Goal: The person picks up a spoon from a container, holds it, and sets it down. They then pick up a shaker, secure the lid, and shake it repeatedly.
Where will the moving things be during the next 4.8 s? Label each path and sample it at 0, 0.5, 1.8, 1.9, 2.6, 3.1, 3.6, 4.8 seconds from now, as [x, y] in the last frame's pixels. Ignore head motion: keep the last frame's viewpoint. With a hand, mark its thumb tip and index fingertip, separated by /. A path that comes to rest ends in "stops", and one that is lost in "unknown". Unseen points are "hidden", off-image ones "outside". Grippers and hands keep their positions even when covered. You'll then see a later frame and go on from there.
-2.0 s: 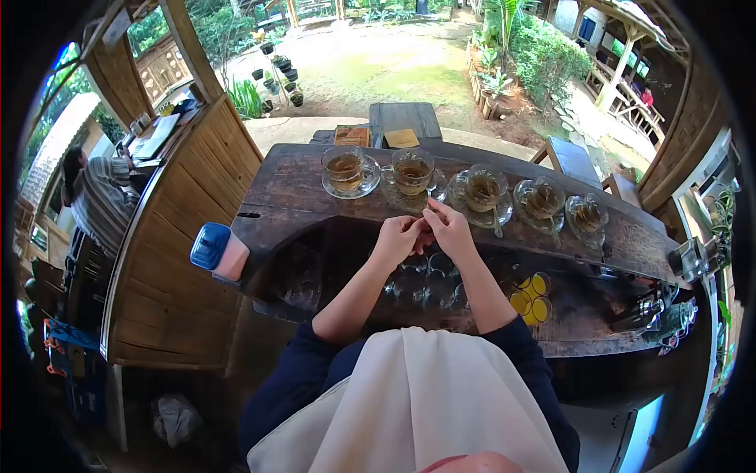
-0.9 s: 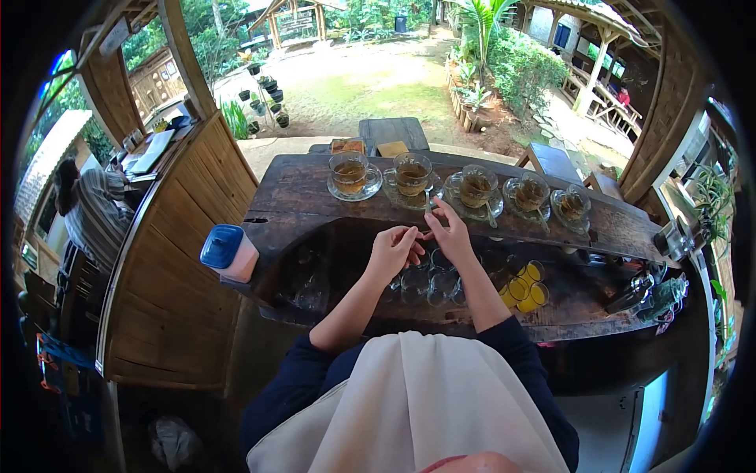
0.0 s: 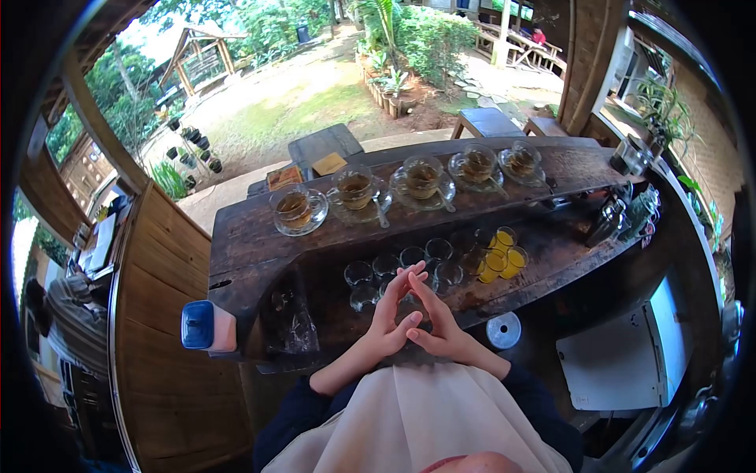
left hand: [420, 316]/[414, 267] [559, 330]/[563, 312] [619, 266]/[614, 277] [617, 261]/[613, 272] [643, 246]/[639, 251] [650, 229]/[649, 233] [651, 220]/[650, 224] [647, 220]/[647, 225]
right hand: [406, 333]/[412, 274] [556, 345]/[566, 316] [633, 274]/[628, 285] [631, 267]/[626, 281] [650, 236]/[647, 249] [667, 213]/[665, 222] [666, 157]/[670, 153] [662, 149]/[664, 141]

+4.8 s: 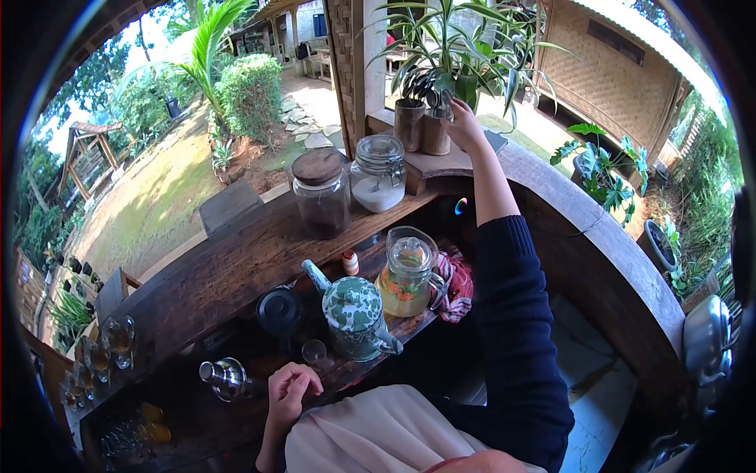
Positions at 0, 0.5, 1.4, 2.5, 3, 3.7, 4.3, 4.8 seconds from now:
metal spoon: hidden [438, 99] [393, 282] [255, 370] [225, 389] [178, 424] [161, 446] [150, 459]
left hand: [304, 375]/[312, 381] [289, 389]/[298, 395] [292, 411]/[301, 418] [289, 416]/[297, 421] [262, 424]/[276, 428] [212, 460]/[228, 462] outside outside
right hand: [442, 120]/[450, 100] [437, 120]/[441, 91] [393, 313]/[407, 245] [272, 393]/[245, 341] [241, 414]/[206, 371] [193, 446]/[169, 397] [176, 468]/[165, 455] outside/[155, 468]

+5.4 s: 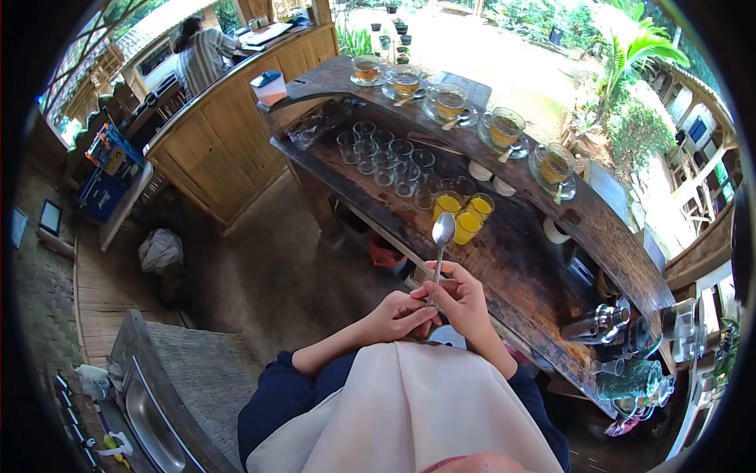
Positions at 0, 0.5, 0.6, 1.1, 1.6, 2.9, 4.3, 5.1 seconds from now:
metal spoon: [439, 255] [385, 242] [378, 240] [346, 215] [338, 162] [363, 104] hidden [376, 100]
left hand: [433, 311]/[434, 325] [388, 298]/[395, 312] [380, 296]/[389, 309] [353, 263]/[363, 274] [337, 200]/[344, 215] [340, 127]/[341, 140] [369, 72]/[374, 77] [362, 72]/[360, 74]
right hand: [429, 287]/[427, 265] [378, 276]/[376, 256] [371, 273]/[368, 252] [342, 242]/[339, 227] [332, 182]/[330, 179] [349, 117]/[346, 116] unknown

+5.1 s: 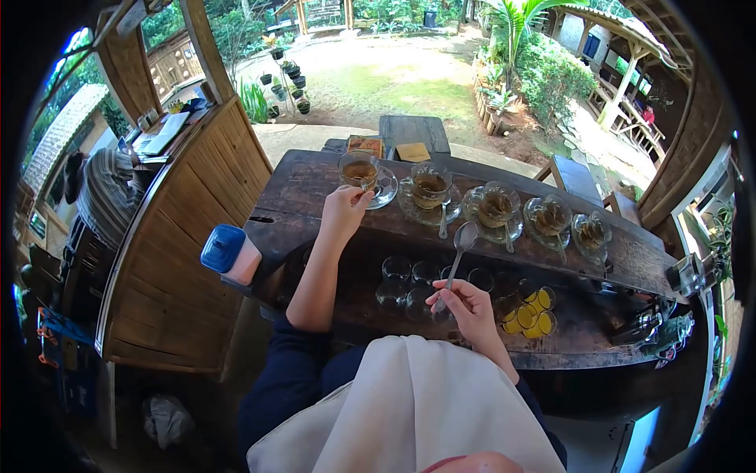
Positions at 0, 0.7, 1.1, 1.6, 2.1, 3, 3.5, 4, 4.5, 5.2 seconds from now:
metal spoon: [455, 265] [446, 265] [446, 265] [444, 265] [441, 266] [396, 253] [381, 222] [381, 204] [376, 203] [375, 200]
left hand: [370, 194]/[362, 193] [357, 193]/[352, 192] [355, 195]/[350, 196] [346, 189]/[343, 188] [336, 184]/[338, 176] [337, 172]/[339, 163] stops
right hand: [444, 293]/[435, 286] [437, 295]/[427, 287] [438, 294]/[428, 286] [437, 294]/[426, 288] [434, 294]/[423, 288] [399, 281]/[392, 275] [377, 241]/[385, 225] [373, 221]/[385, 205] [369, 212]/[378, 199] [372, 207]/[379, 196]

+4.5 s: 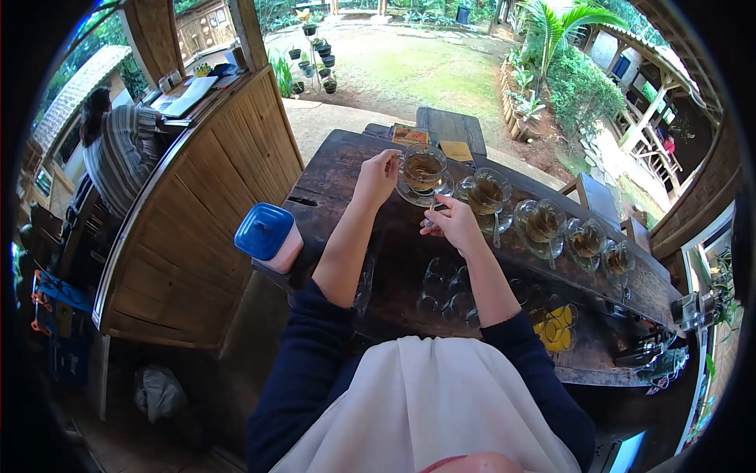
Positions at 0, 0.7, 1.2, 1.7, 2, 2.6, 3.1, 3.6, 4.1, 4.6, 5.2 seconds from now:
left hand: [398, 160]/[399, 150] [399, 161]/[398, 152] [400, 164]/[392, 149] [384, 167]/[367, 147] [404, 215]/[396, 196] [477, 319]/[485, 316] [522, 352]/[526, 349] [532, 363]/[531, 361] [519, 365]/[520, 362] [507, 379]/[514, 371] [510, 400]/[517, 395]
right hand: [428, 211]/[434, 197] [431, 205]/[435, 195] [437, 220]/[447, 201] [442, 279]/[456, 233] [479, 310]/[499, 264] [510, 353]/[522, 329] [544, 360]/[538, 356] [551, 367]/[544, 364] [538, 369]/[531, 367] [524, 387]/[518, 384] [521, 405]/[517, 400]

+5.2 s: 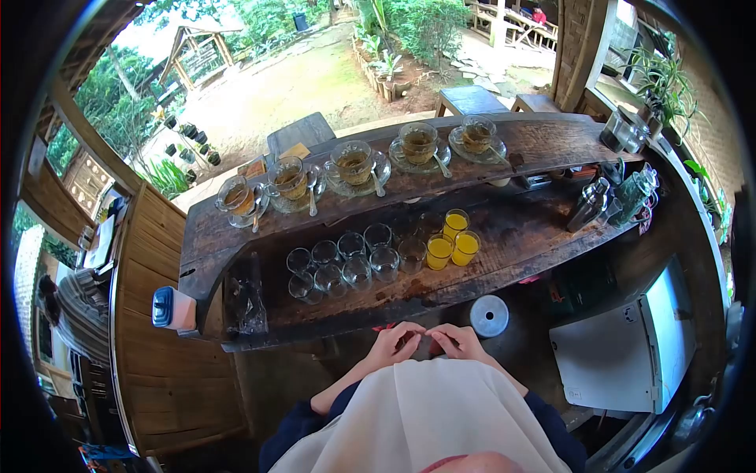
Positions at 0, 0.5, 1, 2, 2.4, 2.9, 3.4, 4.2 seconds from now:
left hand: [418, 337]/[422, 330] [500, 333]/[504, 321] [579, 314]/[580, 304] [550, 278]/[551, 270] [557, 271]/[551, 258] [594, 227]/[576, 195] [597, 220]/[582, 196] [597, 220]/[579, 196]
right hand: [433, 338]/[428, 334] [522, 329]/[513, 320] [593, 313]/[587, 302] [566, 275]/[560, 266] [605, 223]/[608, 214] [602, 195]/[601, 180] stops

